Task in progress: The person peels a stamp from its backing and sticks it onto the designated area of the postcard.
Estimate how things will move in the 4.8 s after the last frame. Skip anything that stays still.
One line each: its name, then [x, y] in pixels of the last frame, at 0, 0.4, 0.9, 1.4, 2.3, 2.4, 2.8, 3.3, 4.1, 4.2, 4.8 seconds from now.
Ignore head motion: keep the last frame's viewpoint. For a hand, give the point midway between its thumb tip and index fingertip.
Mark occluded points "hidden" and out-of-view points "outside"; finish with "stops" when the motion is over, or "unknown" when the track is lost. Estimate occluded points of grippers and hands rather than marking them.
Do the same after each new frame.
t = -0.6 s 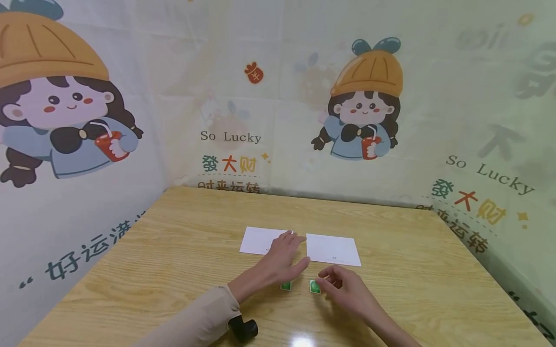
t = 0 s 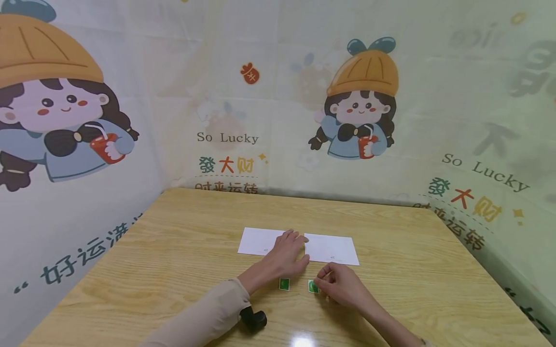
green postage stamp: [314, 286] [313, 286] [314, 286] [314, 286] [316, 285] [316, 284] [319, 279] [318, 276] [319, 271] stops
left hand: [308, 251] [307, 252] [307, 256] [307, 258] [308, 256] [308, 256] [307, 260] [307, 266] [311, 275] [312, 276] [317, 277]
right hand: [316, 285] [317, 286] [317, 288] [318, 288] [320, 284] [320, 284] [321, 280] [323, 280] [326, 275] [326, 276] [325, 280]

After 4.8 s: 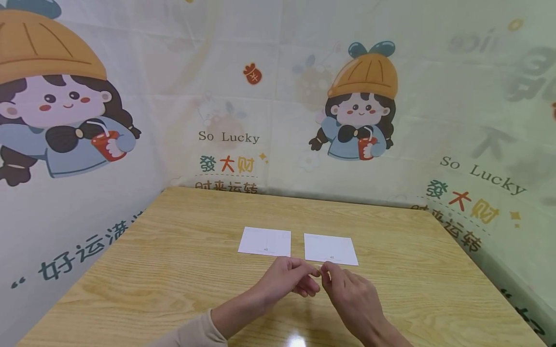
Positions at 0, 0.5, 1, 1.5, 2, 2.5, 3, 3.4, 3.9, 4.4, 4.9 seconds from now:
white stamp backing paper: hidden hidden hidden hidden hidden hidden hidden [316, 275] [325, 271] [317, 324] [317, 324]
left hand: [318, 276] [317, 272] [315, 272] [313, 276] [314, 279] [314, 282] [314, 282] [311, 282] [305, 281] stops

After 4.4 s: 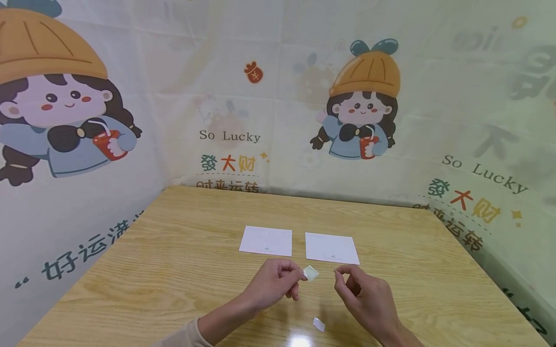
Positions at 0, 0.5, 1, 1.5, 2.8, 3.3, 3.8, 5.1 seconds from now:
green postage stamp: [311, 273] [313, 274] [314, 276] [315, 279] [328, 274] [339, 262] [347, 256] [351, 243]
left hand: [305, 281] [308, 281] [310, 282] [311, 287] [306, 272] [306, 260] [311, 250] [312, 246]
right hand: [338, 282] [328, 284] [323, 290] [322, 293] [334, 280] [344, 267] [353, 262] [356, 249]

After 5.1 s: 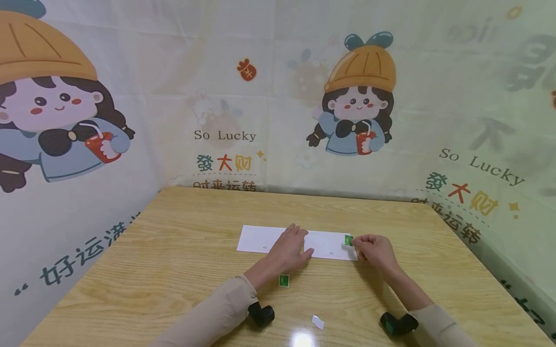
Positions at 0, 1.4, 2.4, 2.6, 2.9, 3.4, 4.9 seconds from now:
right hand: [355, 246] [354, 243] [353, 244] [353, 241] [353, 237] [344, 244] [340, 249]

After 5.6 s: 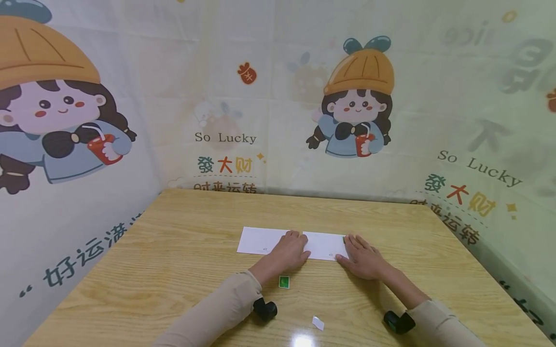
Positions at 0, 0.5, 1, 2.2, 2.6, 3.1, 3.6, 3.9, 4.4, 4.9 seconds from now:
left hand: [307, 252] [307, 252] [308, 241] [297, 249] [288, 253] [267, 253] [251, 252] [244, 251] [242, 247] [244, 242]

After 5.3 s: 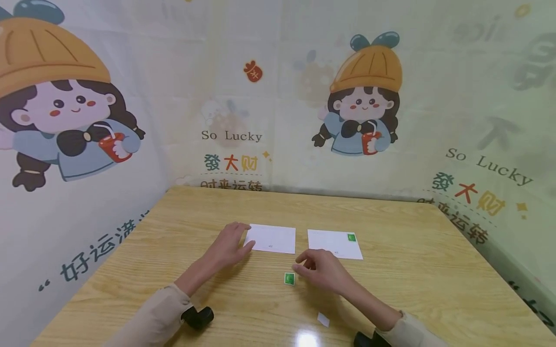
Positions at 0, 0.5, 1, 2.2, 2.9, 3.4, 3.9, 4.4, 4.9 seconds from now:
green postage stamp: [289, 279] [289, 279] [290, 279] [289, 277] [290, 275] [294, 271] [299, 267] stops
left hand: [249, 238] [248, 238] [246, 239] [246, 244] [252, 241] [266, 248] [275, 258] [284, 266] [290, 267]
right hand: [294, 269] [293, 279] [294, 279] [294, 280] [295, 277] [299, 273] [303, 273] stops

